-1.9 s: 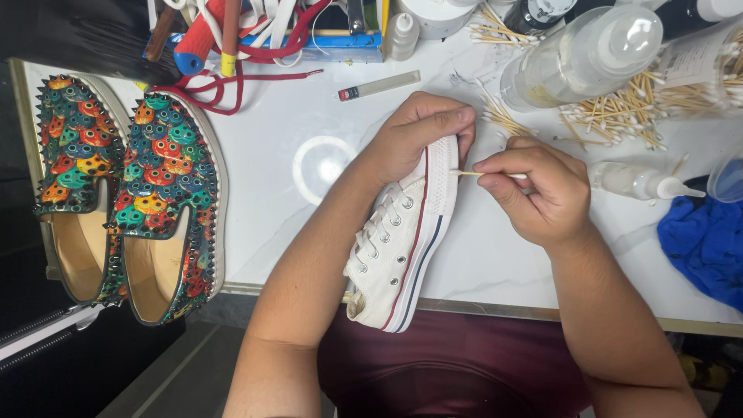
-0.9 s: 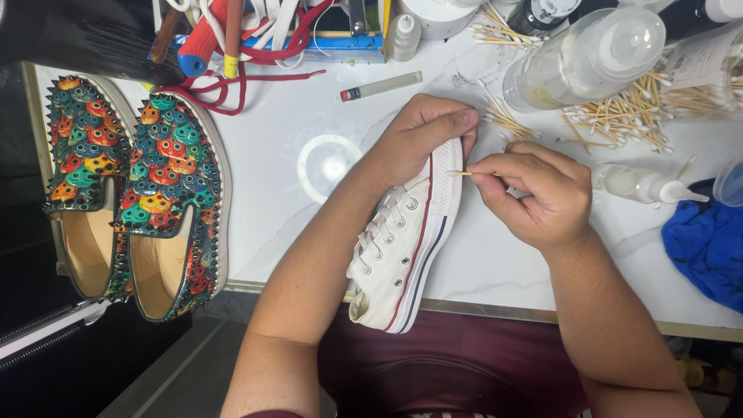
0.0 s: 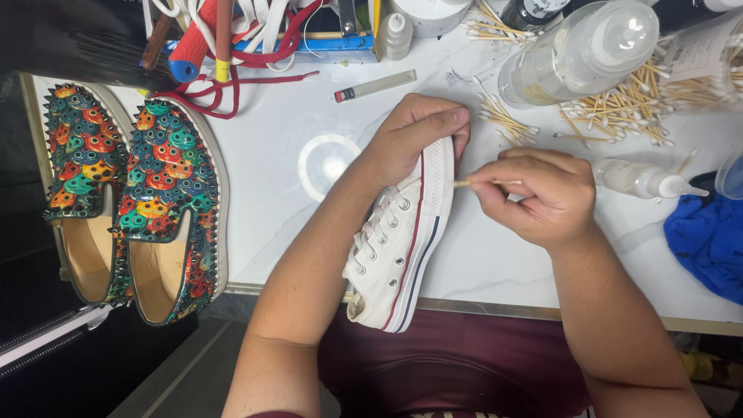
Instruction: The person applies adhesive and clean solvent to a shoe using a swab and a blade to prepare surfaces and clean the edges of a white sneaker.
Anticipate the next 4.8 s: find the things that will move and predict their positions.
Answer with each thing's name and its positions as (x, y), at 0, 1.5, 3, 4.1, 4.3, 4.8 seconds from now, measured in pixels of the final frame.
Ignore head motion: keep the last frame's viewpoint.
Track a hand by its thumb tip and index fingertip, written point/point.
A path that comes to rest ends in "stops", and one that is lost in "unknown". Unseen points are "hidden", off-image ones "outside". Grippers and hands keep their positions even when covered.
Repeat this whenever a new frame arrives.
wooden cotton swab: (488, 182) (476, 212) (480, 191) (477, 193) (474, 210) (481, 186)
right hand: (475, 179)/(481, 171) (470, 206)/(476, 198) (470, 193)/(476, 186) (470, 189)/(477, 183) (466, 200)/(473, 193) (468, 186)/(479, 178)

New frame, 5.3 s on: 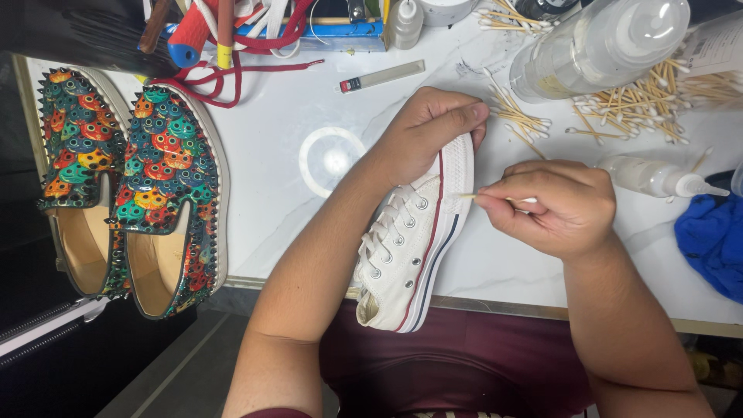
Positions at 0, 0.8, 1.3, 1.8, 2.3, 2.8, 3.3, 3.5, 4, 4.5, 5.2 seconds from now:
wooden cotton swab: (496, 197) (494, 203) (494, 188) (492, 191) (498, 196) (503, 186) (507, 180) (500, 203) stops
right hand: (480, 195)/(491, 186) (478, 202)/(489, 194) (479, 191)/(493, 183) (479, 187)/(492, 180) (485, 191)/(497, 184) (487, 184)/(501, 176) (491, 179)/(506, 170) (487, 195)/(500, 186) (484, 203)/(498, 194) (484, 202)/(498, 194) (491, 202)/(503, 195)

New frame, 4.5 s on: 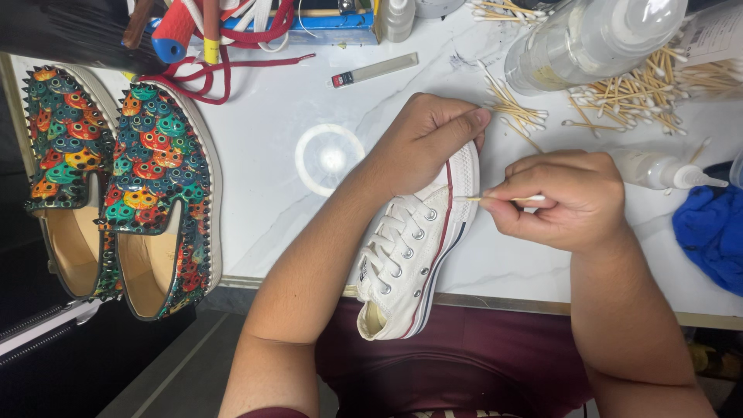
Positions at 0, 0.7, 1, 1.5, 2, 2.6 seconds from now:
wooden cotton swab: (499, 199) (501, 201) (497, 201) (494, 210) (495, 207) (532, 148)
left hand: (485, 114)/(475, 153) (488, 115)/(477, 156) (483, 108)/(479, 156) (476, 97)/(475, 159) (480, 100)/(476, 158) (478, 126)/(479, 139)
right hand: (482, 200)/(496, 192) (489, 199)/(501, 193) (489, 201)/(501, 194) (480, 215)/(492, 206) (483, 208)/(492, 200) (538, 154)/(536, 148)

